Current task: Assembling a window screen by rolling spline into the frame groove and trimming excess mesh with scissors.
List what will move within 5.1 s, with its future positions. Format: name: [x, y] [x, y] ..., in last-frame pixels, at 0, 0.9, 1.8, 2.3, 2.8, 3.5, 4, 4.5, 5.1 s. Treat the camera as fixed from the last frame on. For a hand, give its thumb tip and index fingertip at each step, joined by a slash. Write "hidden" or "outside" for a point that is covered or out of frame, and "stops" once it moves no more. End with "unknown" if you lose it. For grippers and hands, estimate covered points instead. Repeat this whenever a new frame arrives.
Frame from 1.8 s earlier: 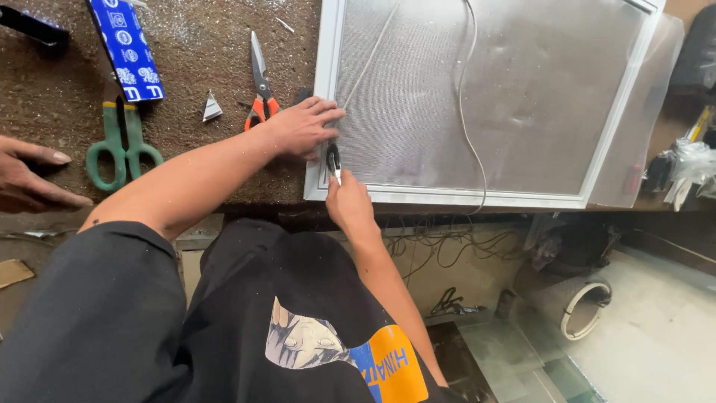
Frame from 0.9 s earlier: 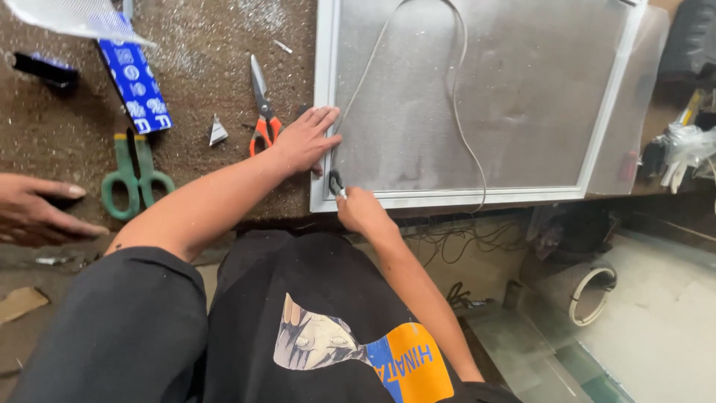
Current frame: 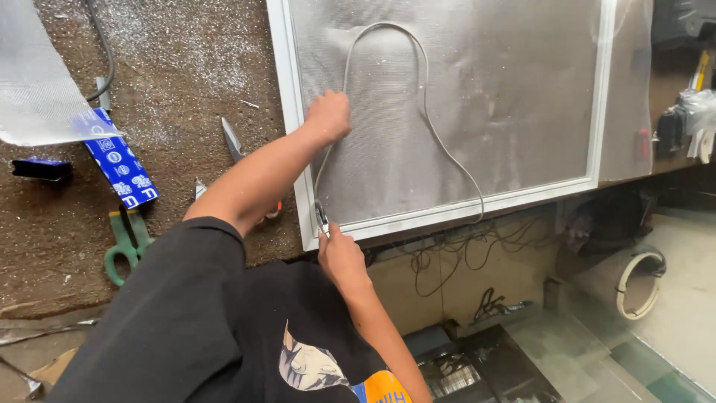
spline roller with white handle: [324, 226] [314, 178] [310, 153] [300, 102] [305, 113] [295, 34] outside [294, 65] outside
gray rubber spline cord: [424, 67] [415, 71] [416, 81] [366, 81] [359, 70] [360, 61] [345, 36] [353, 57] outside
left hand: [335, 119]/[339, 120] [302, 85]/[308, 72] [309, 62]/[314, 57] outside outside outside outside outside outside
right hand: [323, 239]/[330, 237] [314, 194]/[319, 199] [310, 165]/[319, 170] [302, 120]/[309, 128] [308, 132]/[315, 136] [295, 46]/[305, 62] [287, 6]/[301, 26] [299, 81]/[311, 92] outside

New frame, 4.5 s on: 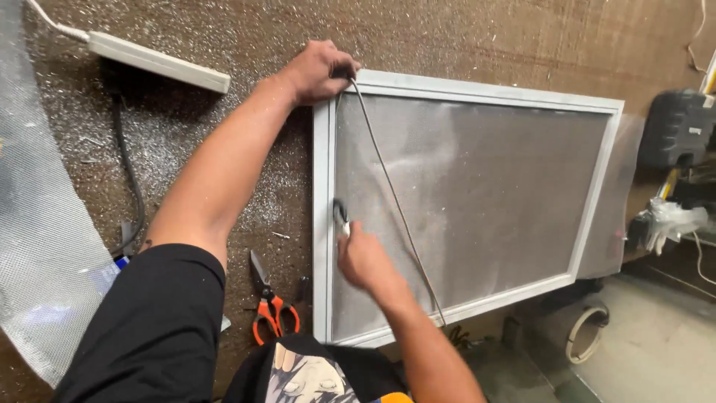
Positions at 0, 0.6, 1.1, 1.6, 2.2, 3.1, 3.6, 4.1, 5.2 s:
spline roller with white handle: [345, 225] [345, 117] [345, 116] [353, 156] [405, 45] [404, 19] stops
gray rubber spline cord: [395, 196] [358, 104] [350, 100] [384, 215] [374, 185] [384, 213] [404, 241] [352, 126] [381, 213]
orange-handled scissors: [268, 296] [268, 296] [268, 296] [268, 296] [268, 296] [301, 298] [350, 148] [348, 145] [423, 358]
white-framed window screen: [472, 204] [472, 204] [472, 204] [472, 204] [472, 204] [472, 204] [472, 204] [472, 204] [427, 198]
strip of excess screen mesh: [613, 196] [613, 196] [613, 196] [613, 196] [613, 196] [613, 196] [613, 196] [613, 196] [645, 227]
left hand: [351, 81]/[356, 79] [338, 77]/[351, 78] [331, 82]/[348, 80] [335, 83]/[345, 80] [334, 86]/[355, 65] [338, 93]/[352, 79] [342, 89]/[348, 88] [343, 88]/[347, 84] [314, 115]/[308, 92]
right hand: [343, 227]/[351, 233] [342, 130]/[349, 135] [343, 135]/[350, 139] [356, 169]/[361, 183] [373, 112]/[379, 110] [303, 329]/[298, 309] [348, 182]/[369, 188] [351, 176]/[367, 178] [410, 379]/[426, 392]

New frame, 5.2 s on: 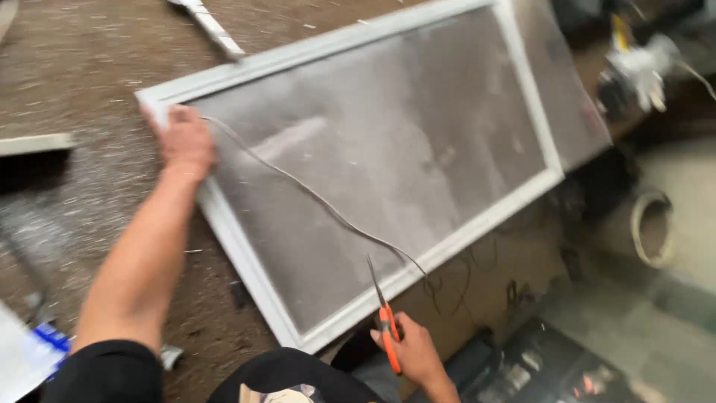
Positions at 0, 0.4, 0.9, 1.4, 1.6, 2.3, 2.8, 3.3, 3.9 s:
gray rubber spline cord: [317, 198] [383, 219] [413, 273] [404, 284] [432, 280] [635, 177] [645, 110] [620, 115] [682, 90]
orange-handled scissors: [384, 310] [469, 275] [410, 268] [431, 257] [464, 254] [692, 172] [646, 31] [585, 68] [587, 67]
white-framed window screen: [375, 168] [363, 153] [363, 153] [363, 153] [363, 153] [363, 153] [365, 149] [350, 161] [362, 208]
strip of excess screen mesh: [563, 78] [558, 73] [558, 73] [558, 73] [558, 73] [558, 73] [544, 74] [540, 83] [530, 126]
left hand: [200, 138]/[183, 122] [307, 223]/[300, 223] [406, 277]/[398, 266] [400, 297]/[398, 300] [404, 297]/[401, 299] [483, 240]/[474, 243] [475, 227]/[464, 236] [463, 232]/[449, 243] [469, 296]/[460, 289]
right hand: [371, 335]/[392, 342] [445, 303]/[458, 291] [428, 269]/[426, 257] [437, 260]/[445, 251] [471, 261]/[475, 245] [655, 170]/[662, 173] [647, 50]/[654, 43] [593, 78]/[600, 66] [469, 59]/[459, 37]

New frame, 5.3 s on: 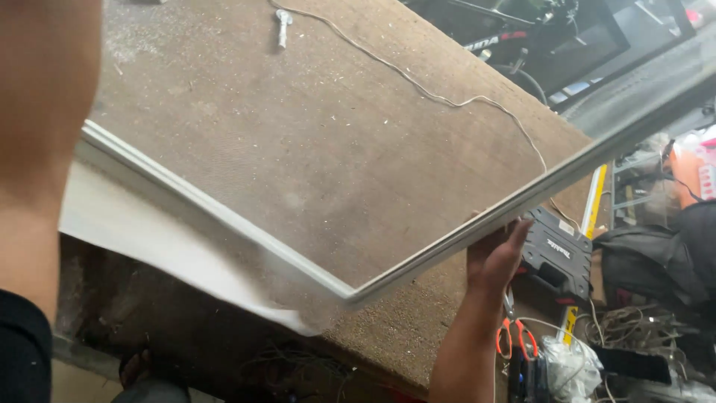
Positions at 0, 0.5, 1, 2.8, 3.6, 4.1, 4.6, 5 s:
orange-handled scissors: [510, 321] [510, 321] [510, 321] [468, 321] [41, 250] [45, 240] [31, 232] [29, 222]
white-framed window screen: [336, 90] [313, 161] [288, 183] [316, 201] stops
strip of excess screen mesh: [179, 246] hidden hidden [87, 96] [73, 101] [71, 98] [71, 89] [69, 88]
right hand: [532, 221]/[506, 206] [362, 337]/[347, 313] [290, 326]/[282, 333] [439, 324]/[439, 326] [51, 262]/[5, 275] [53, 253]/[10, 261] [25, 240]/outside [25, 230]/outside

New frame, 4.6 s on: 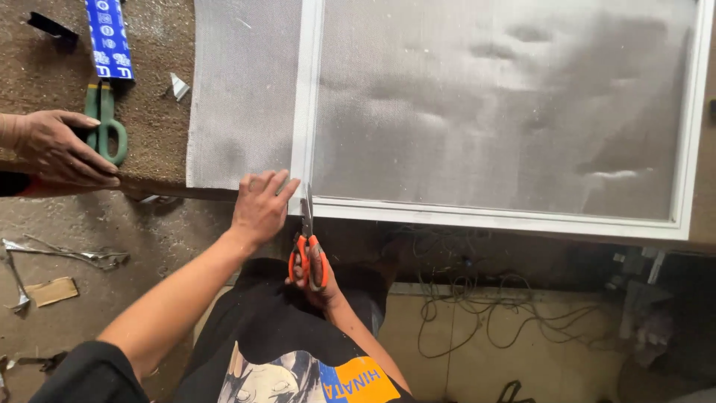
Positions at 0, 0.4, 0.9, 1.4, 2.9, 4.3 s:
orange-handled scissors: [308, 233] [303, 226] [304, 216] [301, 203] [297, 148] [301, 117]
strip of excess screen mesh: [246, 78] [243, 78] [243, 75] [243, 75] [234, 37] [227, 3]
left hand: [282, 199]/[296, 182] [284, 187]/[288, 189] [282, 182]/[286, 185] [280, 178]/[282, 178] [249, 154]/[254, 152] [218, 138]/[225, 136]
right hand: [314, 242]/[295, 258] [313, 235]/[295, 252] [304, 222]/[295, 243] [294, 211]/[293, 234] [292, 158]/[291, 185] [299, 131]/[297, 159]

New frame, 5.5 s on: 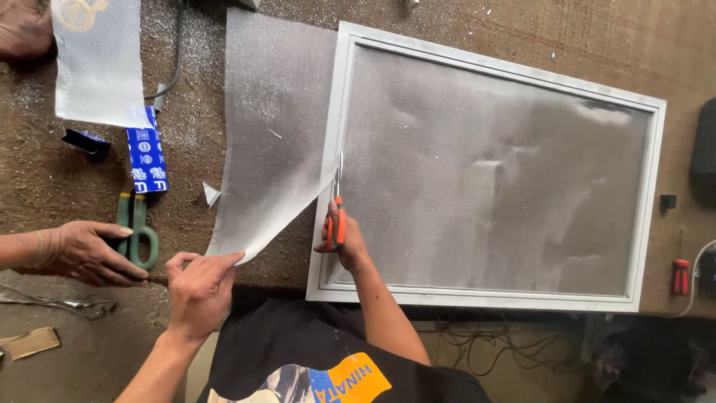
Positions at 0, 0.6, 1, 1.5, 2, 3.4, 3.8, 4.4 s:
orange-handled scissors: [338, 199] [342, 179] [344, 164] [344, 153] [347, 133] [356, 106] [360, 96] [362, 86]
strip of excess screen mesh: [274, 134] [277, 132] [278, 132] [277, 129] [275, 125] [280, 116] [279, 119] [274, 122]
left hand: [233, 262]/[243, 257] [221, 265]/[232, 255] [213, 262]/[221, 254] [206, 264]/[208, 252] [190, 262]/[192, 249] [177, 259]/[175, 258] [174, 263]/[172, 263] [168, 274]/[171, 269]
right hand: [328, 199]/[330, 226] [331, 179]/[331, 207] [336, 162]/[334, 192] [335, 149]/[334, 171] [338, 130]/[340, 161] [352, 101]/[345, 134] [358, 92]/[349, 123] [358, 80]/[350, 111]

